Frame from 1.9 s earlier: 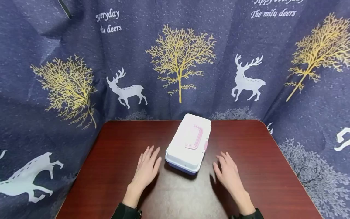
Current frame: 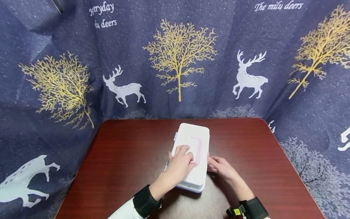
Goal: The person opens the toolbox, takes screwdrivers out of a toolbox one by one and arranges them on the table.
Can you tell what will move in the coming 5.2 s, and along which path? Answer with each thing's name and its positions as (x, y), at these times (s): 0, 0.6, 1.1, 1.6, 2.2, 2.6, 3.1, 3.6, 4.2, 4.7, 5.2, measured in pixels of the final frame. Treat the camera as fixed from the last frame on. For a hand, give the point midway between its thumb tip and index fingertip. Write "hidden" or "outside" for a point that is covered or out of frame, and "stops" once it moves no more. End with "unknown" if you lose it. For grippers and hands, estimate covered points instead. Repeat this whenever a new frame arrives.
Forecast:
left hand: (194, 164) (194, 168) (186, 162) (186, 163) (186, 162) (186, 162) (185, 162) (185, 161) (181, 159) (176, 158) (171, 158)
right hand: (206, 160) (206, 163) (207, 162) (206, 163) (213, 162) (211, 161) (212, 160) (208, 162) (208, 162) (211, 162) (212, 162)

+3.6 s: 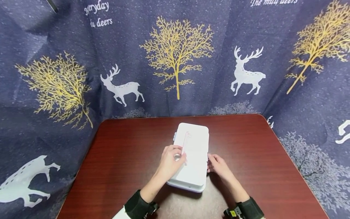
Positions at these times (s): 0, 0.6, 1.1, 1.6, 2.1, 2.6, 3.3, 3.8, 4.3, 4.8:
white and blue plastic toolbox: (189, 158) (188, 157) (189, 157) (187, 157) (186, 156) (182, 157) (178, 156) (175, 157) stops
left hand: (184, 158) (179, 156) (174, 155) (170, 156) (162, 153) (153, 153) (143, 151) (137, 146) (137, 150) (138, 153)

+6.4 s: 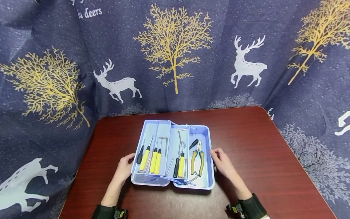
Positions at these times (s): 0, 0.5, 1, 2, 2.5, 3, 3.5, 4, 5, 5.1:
small black screwdriver: (141, 154) (141, 154) (141, 154) (143, 159) (142, 161) (144, 157) (165, 147) (212, 147) (235, 152) (236, 153)
right hand: (211, 153) (212, 152) (214, 148) (141, 154) (141, 160) (140, 157) (163, 149) (212, 142) (239, 156) (239, 156)

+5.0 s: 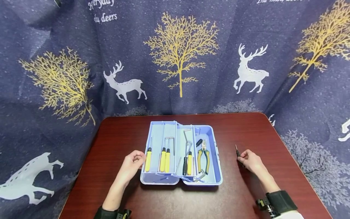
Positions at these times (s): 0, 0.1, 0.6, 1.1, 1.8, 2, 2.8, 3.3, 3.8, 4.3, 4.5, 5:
yellow-handled screwdriver: (149, 157) (149, 157) (149, 157) (149, 157) (149, 157) (149, 157) (148, 161) (148, 160) (149, 160) (154, 158) (154, 156) (159, 149)
right hand: (241, 159) (241, 159) (241, 159) (243, 156) (204, 142) (189, 142) (145, 158) (145, 160) (146, 163) (149, 163) (150, 161) (155, 156)

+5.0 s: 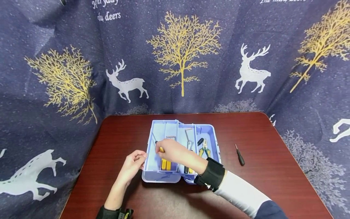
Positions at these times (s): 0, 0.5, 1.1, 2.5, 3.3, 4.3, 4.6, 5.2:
yellow-handled screwdriver: (160, 148) (193, 146) (237, 146) (243, 155) stops
right hand: (157, 154) (191, 144) (238, 147) (246, 156) (247, 155) (189, 143) (168, 151) (162, 158)

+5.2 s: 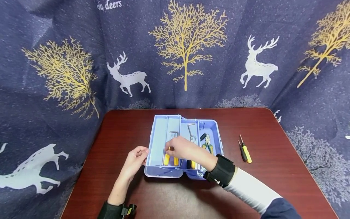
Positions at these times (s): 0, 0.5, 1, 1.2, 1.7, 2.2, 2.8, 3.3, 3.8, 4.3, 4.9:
yellow-handled screwdriver: (167, 156) (167, 156) (169, 153) (171, 153) (190, 151) (223, 149) (250, 146) (250, 150) stops
right hand: (165, 155) (164, 156) (164, 152) (166, 153) (187, 150) (220, 145) (252, 145) (253, 151) (253, 151) (254, 151) (242, 139)

